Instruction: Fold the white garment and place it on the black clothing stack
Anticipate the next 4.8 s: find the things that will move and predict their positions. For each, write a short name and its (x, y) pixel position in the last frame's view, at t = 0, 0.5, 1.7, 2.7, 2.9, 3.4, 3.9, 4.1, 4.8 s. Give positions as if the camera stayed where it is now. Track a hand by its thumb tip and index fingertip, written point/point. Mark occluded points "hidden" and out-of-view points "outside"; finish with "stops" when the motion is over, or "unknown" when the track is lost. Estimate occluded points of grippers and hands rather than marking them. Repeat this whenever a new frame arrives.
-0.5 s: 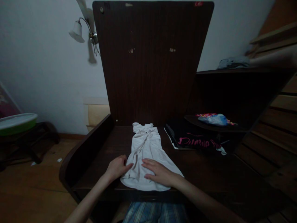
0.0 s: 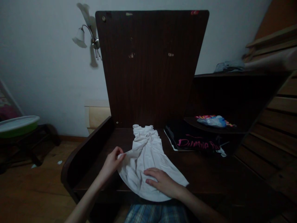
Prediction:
left hand: (125, 155)/(123, 157) (139, 197)/(147, 182) (151, 155)/(151, 151) (149, 158)/(153, 151) (150, 169)/(155, 164) (150, 178)/(155, 175) (151, 186)/(154, 188) stops
right hand: (146, 179)/(142, 173) (146, 166)/(144, 160) (164, 193)/(157, 188) (161, 180)/(156, 173) (162, 184)/(156, 171) (161, 174)/(157, 171) (149, 144)/(149, 145) (147, 146)/(147, 146) (145, 142)/(145, 143)

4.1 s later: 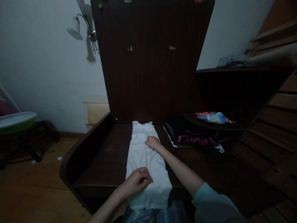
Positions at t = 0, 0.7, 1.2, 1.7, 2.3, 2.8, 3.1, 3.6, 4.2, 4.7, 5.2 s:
white garment: (147, 164) (147, 164) (147, 164) (147, 164) (148, 164) (147, 164) (147, 166) (147, 170) stops
left hand: (152, 182)/(153, 184) (152, 181)/(154, 184) (152, 182)/(154, 185) (152, 182)/(154, 184) (150, 181)/(153, 180) (151, 184)/(153, 180) (153, 171)/(152, 174) (155, 171)/(153, 158) (155, 171)/(153, 158) unknown
right hand: (147, 142)/(147, 142) (145, 139)/(145, 139) (145, 136)/(145, 137) (146, 135)/(145, 137) (148, 134)/(146, 133) (149, 135)/(146, 134) (149, 145)/(145, 145) (144, 138)/(142, 138) (141, 134)/(143, 136) (138, 136)/(139, 139) (139, 136)/(139, 132)

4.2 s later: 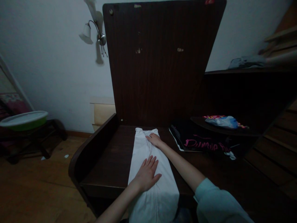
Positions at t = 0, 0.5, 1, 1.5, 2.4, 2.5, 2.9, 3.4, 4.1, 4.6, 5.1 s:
right hand: (146, 136)/(148, 138) (143, 138)/(144, 141) (144, 137)/(144, 134) (149, 144)/(148, 141) (153, 142)/(149, 137) (152, 139)/(149, 137) (150, 139)/(148, 134) (147, 140)/(144, 139) (152, 141)/(150, 137) (159, 139)/(159, 134) (156, 185)/(154, 173)

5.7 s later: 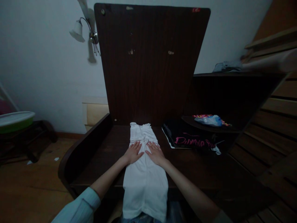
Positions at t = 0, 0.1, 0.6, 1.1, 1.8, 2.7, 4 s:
white garment: (145, 168) (145, 167) (146, 162) (146, 161) (146, 162) (147, 164) (145, 166)
left hand: (143, 153)/(141, 145) (143, 149)/(142, 143) (137, 145)/(138, 144) (133, 197)/(139, 177) (128, 196)/(138, 184) (131, 202)/(136, 175) (137, 173)/(132, 182)
right hand: (146, 151)/(147, 145) (146, 148)/(147, 142) (152, 144)/(150, 140) (163, 198)/(155, 182) (170, 199)/(157, 187) (170, 197)/(157, 189) (167, 178)/(164, 185)

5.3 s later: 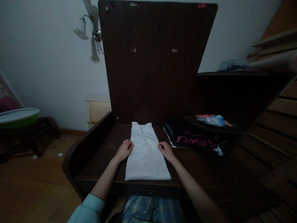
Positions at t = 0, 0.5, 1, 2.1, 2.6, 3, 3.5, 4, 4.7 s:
left hand: (131, 147)/(133, 148) (129, 144)/(130, 145) (128, 160)/(127, 166) (129, 162)/(126, 168) (129, 162)/(125, 168) (129, 161)/(125, 168) (130, 173)/(124, 180) (130, 173)/(122, 181) (130, 181)/(120, 185)
right hand: (159, 147)/(158, 148) (160, 146)/(159, 146) (164, 161)/(167, 166) (163, 164)/(166, 167) (164, 164)/(165, 165) (165, 161)/(167, 164) (166, 174)/(171, 179) (167, 177)/(170, 181) (169, 180)/(173, 183)

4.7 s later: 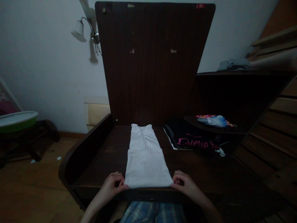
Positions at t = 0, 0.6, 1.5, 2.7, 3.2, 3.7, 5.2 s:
white garment: (146, 158) (146, 157) (146, 158) (146, 157) (146, 168) (143, 155) (143, 149)
left hand: (130, 186)/(120, 190) (130, 185)/(119, 189) (128, 182)/(122, 188) (128, 195)/(134, 173) (126, 188)/(125, 187) (132, 141)/(130, 144) (130, 141)/(135, 138)
right hand: (170, 184)/(175, 188) (170, 183)/(174, 187) (171, 182)/(174, 186) (163, 195)/(157, 173) (179, 186)/(173, 189) (154, 143)/(156, 142) (152, 143)/(150, 136)

